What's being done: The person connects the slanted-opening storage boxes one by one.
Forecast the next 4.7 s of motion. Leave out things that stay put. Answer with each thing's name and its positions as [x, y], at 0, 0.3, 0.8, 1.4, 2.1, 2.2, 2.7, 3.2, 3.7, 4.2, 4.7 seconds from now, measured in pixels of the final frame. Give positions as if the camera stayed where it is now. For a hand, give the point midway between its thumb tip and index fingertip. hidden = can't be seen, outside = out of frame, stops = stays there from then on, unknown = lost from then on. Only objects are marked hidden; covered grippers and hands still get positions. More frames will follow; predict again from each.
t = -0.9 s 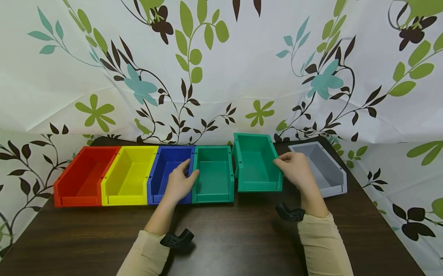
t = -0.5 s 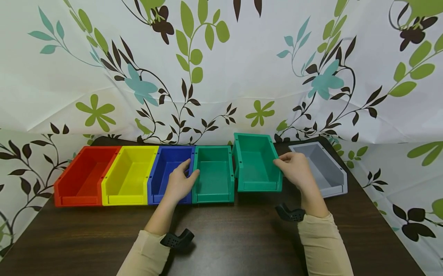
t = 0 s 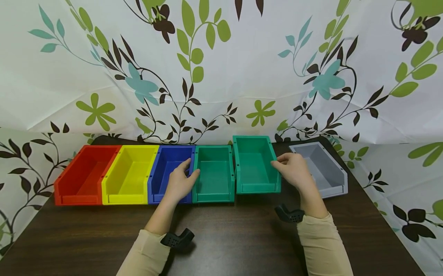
green storage box: [255, 165] [256, 165] [255, 165] [255, 165] [255, 169] [255, 169] [254, 172] [253, 174] [238, 174] stops
gray storage box: [319, 169] [319, 169] [319, 169] [319, 169] [319, 169] [319, 169] [319, 169] [319, 169] [318, 170] [304, 168] [281, 168]
connected row of red, yellow, blue and green boxes: [148, 175] [148, 175] [148, 175] [148, 175] [148, 175] [148, 175] [148, 175] [148, 176] [132, 174] stops
right hand: [275, 163] [270, 154] [236, 159] [235, 161] [233, 165] [233, 165] [232, 169] [239, 166] [317, 150] [322, 159] [298, 161]

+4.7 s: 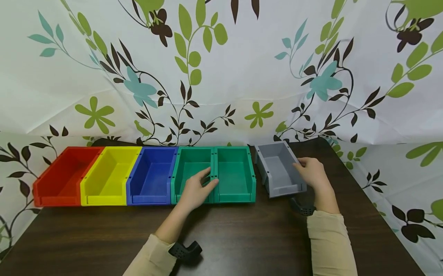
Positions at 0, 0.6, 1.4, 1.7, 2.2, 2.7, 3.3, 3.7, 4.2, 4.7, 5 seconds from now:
gray storage box: [280, 169] [274, 165] [278, 165] [278, 165] [277, 166] [277, 167] [277, 167] [276, 168] [275, 170] [273, 173] [272, 174]
right hand: [297, 162] [292, 163] [297, 163] [297, 163] [296, 163] [282, 150] [255, 158] [254, 159] [253, 162] [252, 165] [251, 166]

